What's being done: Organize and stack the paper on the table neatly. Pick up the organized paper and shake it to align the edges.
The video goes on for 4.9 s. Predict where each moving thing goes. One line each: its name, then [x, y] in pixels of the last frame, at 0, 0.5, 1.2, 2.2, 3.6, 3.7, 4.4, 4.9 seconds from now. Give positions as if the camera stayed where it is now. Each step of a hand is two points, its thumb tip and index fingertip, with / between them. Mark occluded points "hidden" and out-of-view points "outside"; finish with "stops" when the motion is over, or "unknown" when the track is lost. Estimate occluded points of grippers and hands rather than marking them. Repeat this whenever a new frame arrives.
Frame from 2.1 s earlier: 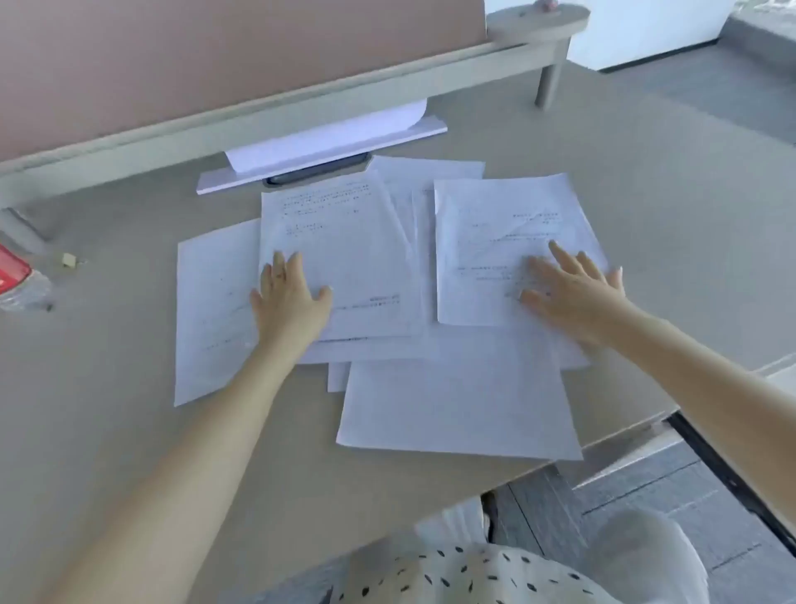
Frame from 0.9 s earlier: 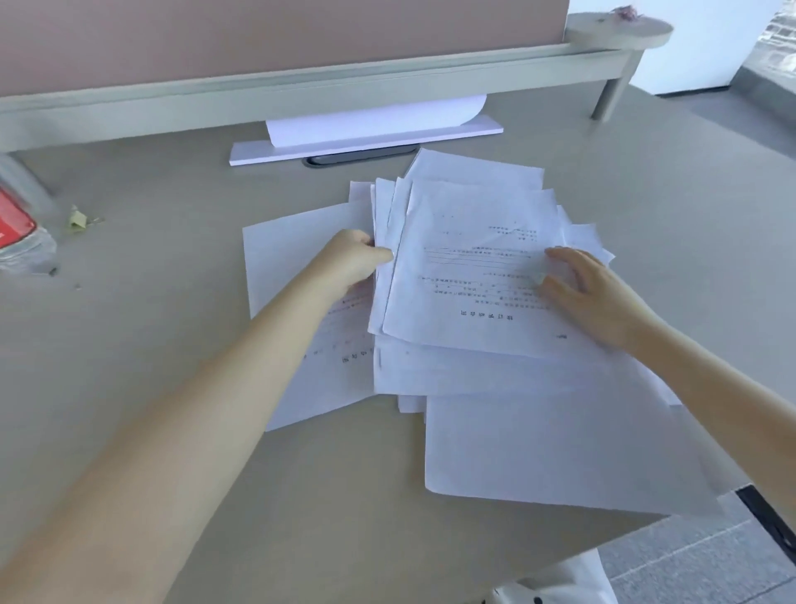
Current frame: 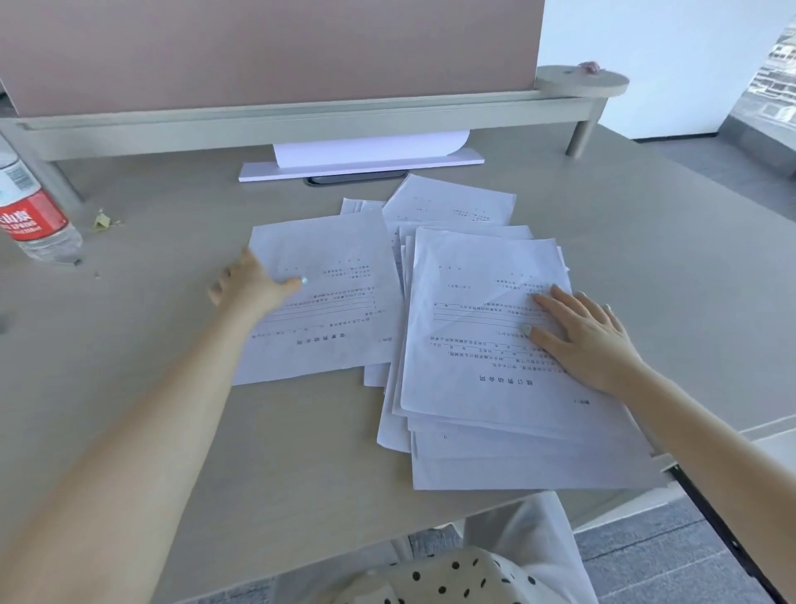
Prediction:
stack of white printed papers: [491, 336] [483, 334] [475, 341] [459, 265] [443, 250] [444, 204] [432, 83] [437, 128]
white printed sheet of paper: [323, 296] [314, 240] [479, 354] hidden hidden hidden hidden hidden
left hand: [303, 279]/[245, 254] [246, 232]/[254, 227] [378, 259]/[352, 251] [367, 219]/[353, 221] [374, 228]/[383, 207] [375, 195]/[385, 173] [355, 53]/[341, 41] [352, 103]/[346, 81]
right hand: [528, 325]/[533, 291] [524, 325]/[532, 292] [530, 326]/[536, 293] [528, 252]/[546, 235] [505, 224]/[504, 231] [515, 191]/[505, 199] [506, 33]/[498, 48] [502, 136]/[500, 127]

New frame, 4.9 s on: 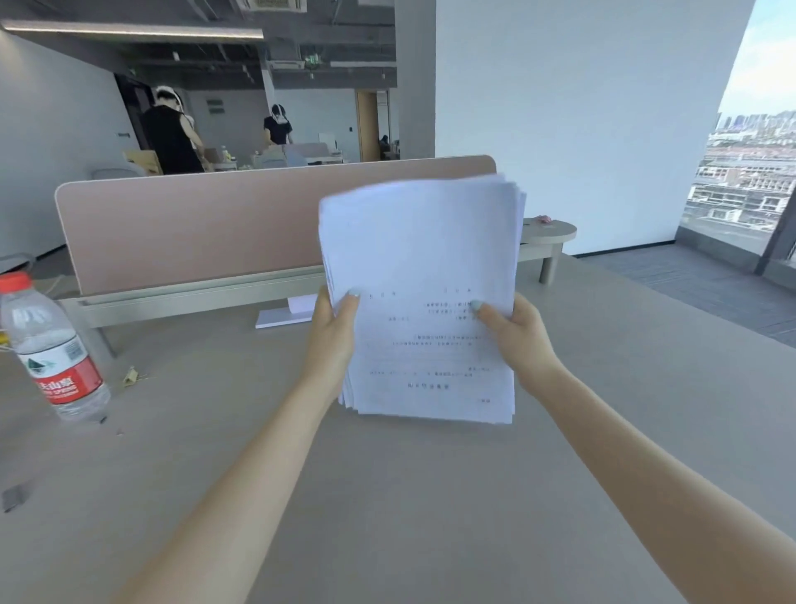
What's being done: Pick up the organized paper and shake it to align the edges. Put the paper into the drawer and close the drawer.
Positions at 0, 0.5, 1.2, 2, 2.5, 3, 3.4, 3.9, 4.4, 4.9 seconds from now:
stack of white printed papers: [423, 299] [426, 314] [438, 272] [428, 335] [424, 339] [598, 402] outside outside outside outside
left hand: [356, 288]/[351, 270] [352, 309]/[364, 307] [365, 249]/[381, 258] [383, 369]/[387, 368] [386, 388]/[390, 384] [541, 345]/[559, 349] outside outside outside outside
right hand: [475, 300]/[472, 296] [477, 311]/[469, 309] [520, 250]/[507, 266] [469, 369]/[461, 368] [468, 405]/[457, 399] [683, 468]/[653, 448] outside outside outside outside

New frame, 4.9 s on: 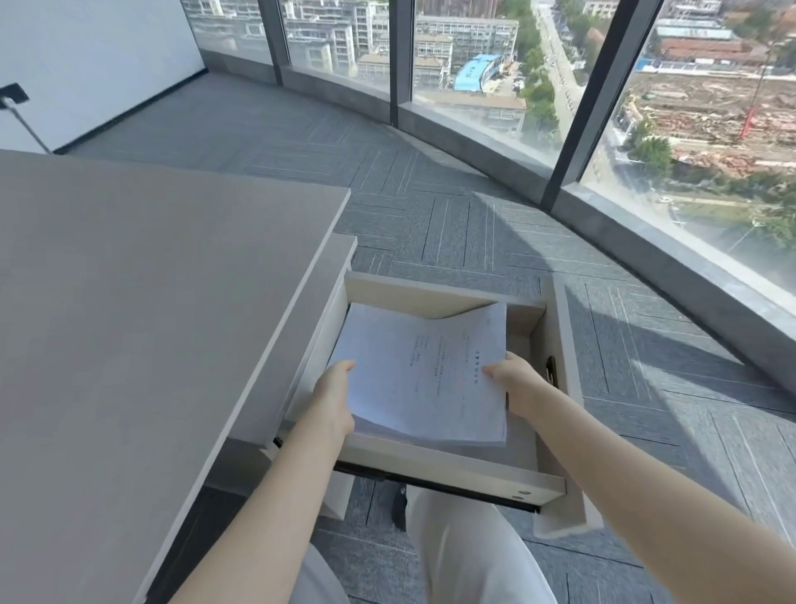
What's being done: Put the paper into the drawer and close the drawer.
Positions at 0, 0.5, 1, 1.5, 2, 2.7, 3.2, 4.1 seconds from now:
stack of white printed papers: [423, 371] [425, 376] [426, 405] [426, 405] [426, 405] [426, 405] hidden hidden
light gray desk drawer: [435, 392] [435, 392] [435, 392] [429, 395] [398, 388] [361, 370] [336, 354] [326, 341]
left hand: [358, 362]/[342, 372] [380, 381]/[343, 339] [302, 444]/[259, 376] [261, 484]/[198, 425] [256, 486]/[200, 425] [254, 485]/[214, 424] [196, 489]/[209, 426] [174, 496]/[207, 416]
right hand: [486, 369]/[479, 359] [487, 373]/[504, 361] [553, 516]/[561, 454] [537, 557]/[548, 478] [457, 546]/[500, 463] [361, 529]/[379, 446] [317, 513]/[309, 440] [298, 500]/[283, 434]

